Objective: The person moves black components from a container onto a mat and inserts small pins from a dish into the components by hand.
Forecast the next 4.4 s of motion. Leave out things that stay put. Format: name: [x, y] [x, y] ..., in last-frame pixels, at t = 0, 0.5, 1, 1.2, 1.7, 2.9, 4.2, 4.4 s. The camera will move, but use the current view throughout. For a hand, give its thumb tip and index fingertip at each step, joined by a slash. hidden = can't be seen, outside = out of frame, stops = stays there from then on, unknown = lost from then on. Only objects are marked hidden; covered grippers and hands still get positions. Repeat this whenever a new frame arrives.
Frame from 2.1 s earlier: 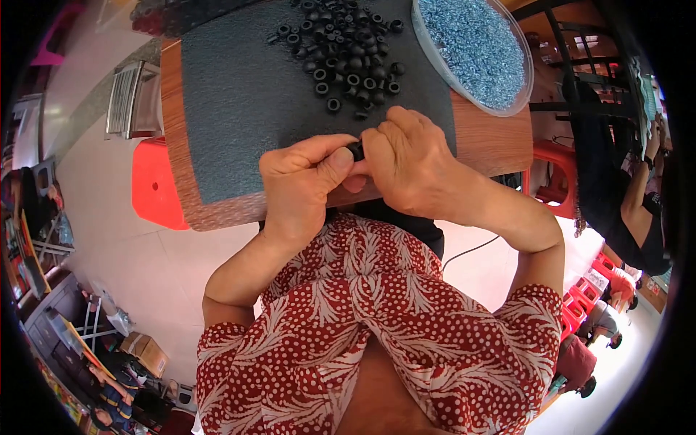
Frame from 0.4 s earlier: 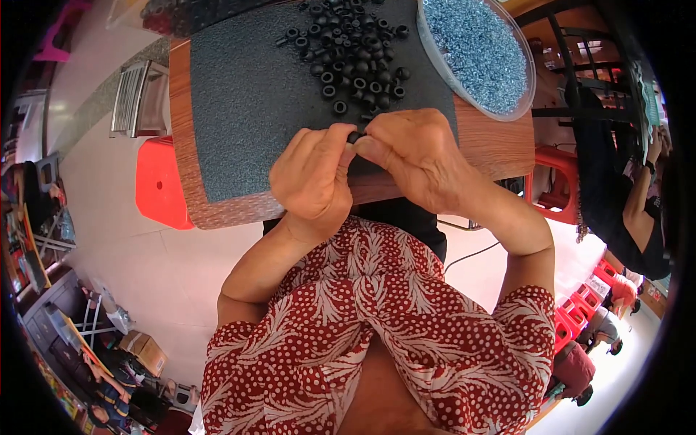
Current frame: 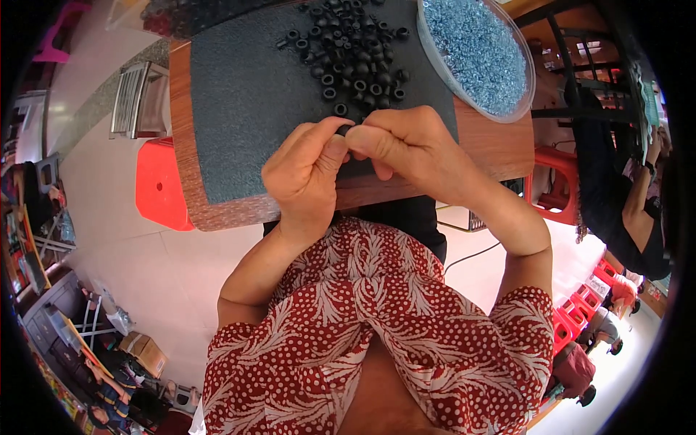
left hand: [349, 137]/[345, 122] [341, 129]/[343, 113] [329, 123]/[331, 111] [323, 116]/[334, 110] [328, 121]/[341, 104] [337, 122]/[340, 109] [339, 123]/[351, 112] [342, 125]/[350, 112]
right hand: [354, 134]/[365, 152] [364, 96]/[348, 146] [362, 98]/[353, 159] [372, 102]/[365, 130] [361, 112]/[356, 112] [359, 112]/[353, 110] [373, 124]/[367, 113] [372, 125]/[366, 114]

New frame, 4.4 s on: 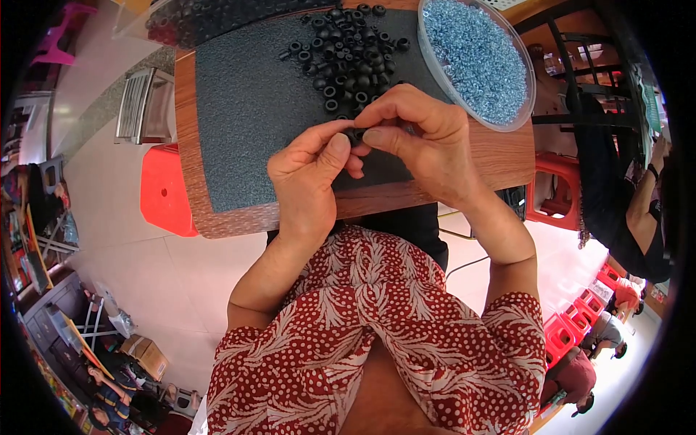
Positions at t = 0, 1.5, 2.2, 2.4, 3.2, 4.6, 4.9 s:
black plastic cap: [353, 137] [355, 142] [362, 145] [361, 150] [344, 137] [371, 167] [370, 175]
left hand: [344, 136]/[352, 123] [345, 139]/[354, 125] [350, 133]/[358, 127] [350, 136]/[357, 130] [333, 129]/[336, 118] [357, 161]/[369, 157] [359, 162]/[374, 162]
right hand: [373, 135]/[367, 125] [373, 133]/[369, 124] [375, 133]/[370, 128] [374, 138]/[368, 134] [373, 142]/[364, 161] [372, 172]/[393, 165] [370, 178]/[393, 172]

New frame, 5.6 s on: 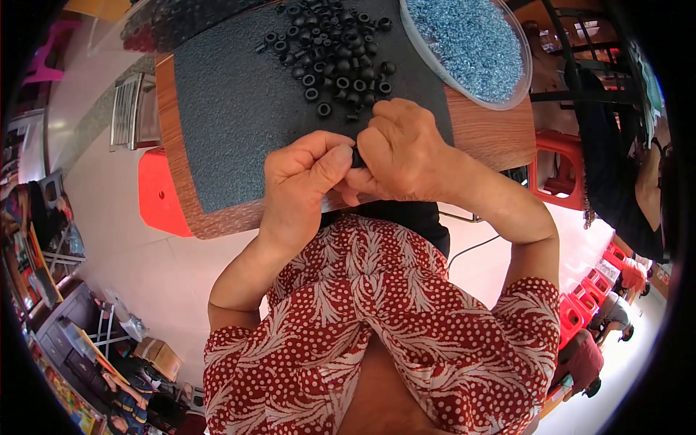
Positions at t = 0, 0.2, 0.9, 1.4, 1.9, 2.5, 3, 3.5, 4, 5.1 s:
black plastic cap: [357, 158] [355, 162] [340, 136] [340, 133] [341, 136] [332, 130] [341, 136] [340, 144] [341, 137] [331, 127]
left hand: [342, 145]/[359, 155] [344, 146]/[361, 152] [337, 139]/[337, 119] [340, 139]/[337, 120] [344, 144]/[335, 118] [328, 136]/[332, 115] [338, 140]/[333, 117] [344, 149]/[340, 123] [348, 141]/[340, 121] [328, 131]/[328, 112]
right hand: [358, 168]/[383, 156] [356, 169]/[379, 155] [343, 156]/[345, 117] [365, 101]/[355, 140] [364, 124]/[353, 149] [371, 125]/[366, 112] [354, 154]/[361, 124] [368, 158]/[372, 140] [354, 144]/[365, 135] [339, 114]/[348, 131]

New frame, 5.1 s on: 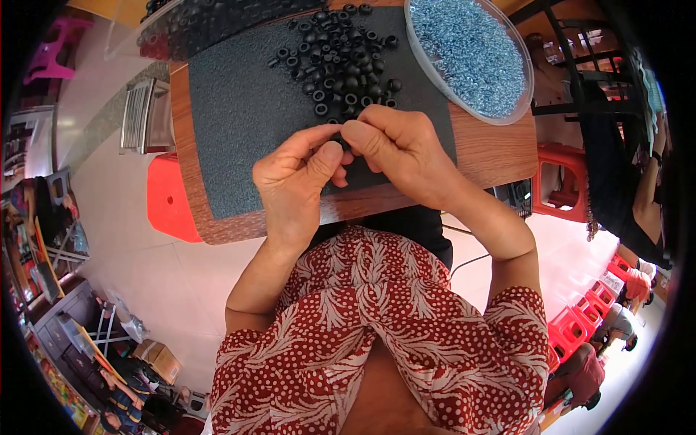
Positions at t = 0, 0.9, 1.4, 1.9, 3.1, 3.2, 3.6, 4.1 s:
black plastic cap: [340, 141] [333, 133] [342, 140] [341, 148] [343, 152] [341, 153] [374, 151] hidden
left hand: [337, 145]/[338, 127] [334, 135]/[335, 118] [343, 144]/[342, 128] [351, 151]/[346, 125] [352, 165]/[345, 141] [348, 160]/[342, 139] [378, 162]/[377, 139] [457, 151]/[456, 145]
right hand: [348, 129]/[356, 145] [373, 103]/[371, 149] [356, 116]/[337, 157] [354, 137]/[334, 151] [385, 129]/[350, 173] [385, 131]/[356, 173] [402, 136]/[380, 177] [537, 140]/[515, 150]

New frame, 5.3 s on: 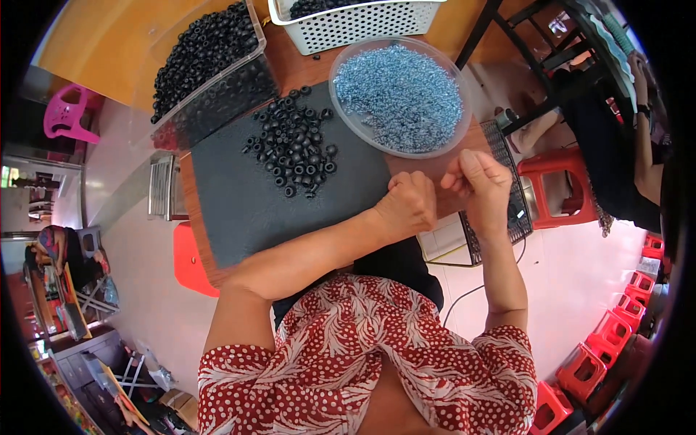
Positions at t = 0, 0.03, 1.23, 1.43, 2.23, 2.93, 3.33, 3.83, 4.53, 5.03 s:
left hand: [419, 202]/[415, 194] [419, 200]/[416, 193] [252, 165]/[252, 147] [246, 162]/[246, 146] [265, 122]/[274, 106] [275, 138]/[291, 106] [251, 147]/[254, 118] [276, 185]/[269, 171] [275, 174]/[270, 168] [284, 193]/[289, 182]
right hand: [468, 154]/[455, 166] [465, 156]/[453, 167] [335, 54]/[334, 51] [334, 54]/[335, 54] [317, 103]/[321, 96] [306, 123]/[307, 115] [307, 117]/[312, 112] [323, 208]/[323, 202] [320, 212]/[321, 208] [307, 193]/[294, 181]

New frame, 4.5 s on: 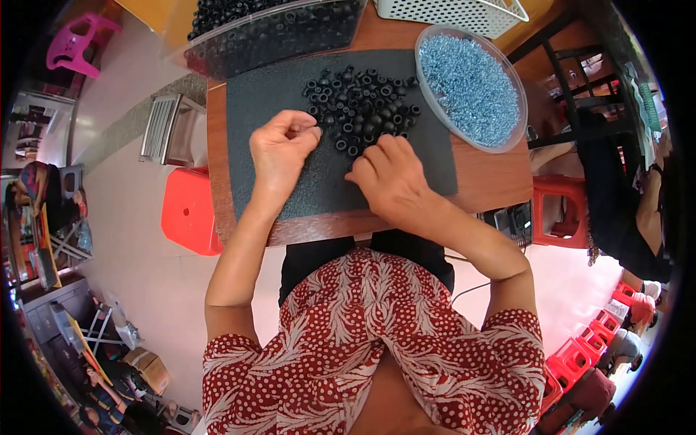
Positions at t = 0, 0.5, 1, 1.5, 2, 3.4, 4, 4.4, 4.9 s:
black plastic cap: hidden [349, 150] [347, 168] [348, 179] [349, 178] [350, 174] [366, 167] [361, 171] [318, 173]
small translucent blue pin: hidden hidden hidden hidden hidden hidden [373, 167] [366, 170] [319, 172]
left hand: [320, 128]/[315, 120] [338, 149]/[344, 138] [345, 166]/[352, 161] [347, 177]/[352, 170] [347, 177]/[352, 171] [348, 173]/[354, 164] [366, 170]/[365, 154] [362, 175]/[365, 160] [312, 172]/[321, 165]
right hand: [365, 178]/[369, 174] [367, 154]/[361, 138] [435, 133]/[429, 119] [451, 100]/[441, 96] [456, 85]/[455, 83] [447, 104]/[450, 96] [387, 175]/[387, 178] [373, 168]/[386, 177] [391, 158]/[390, 147]

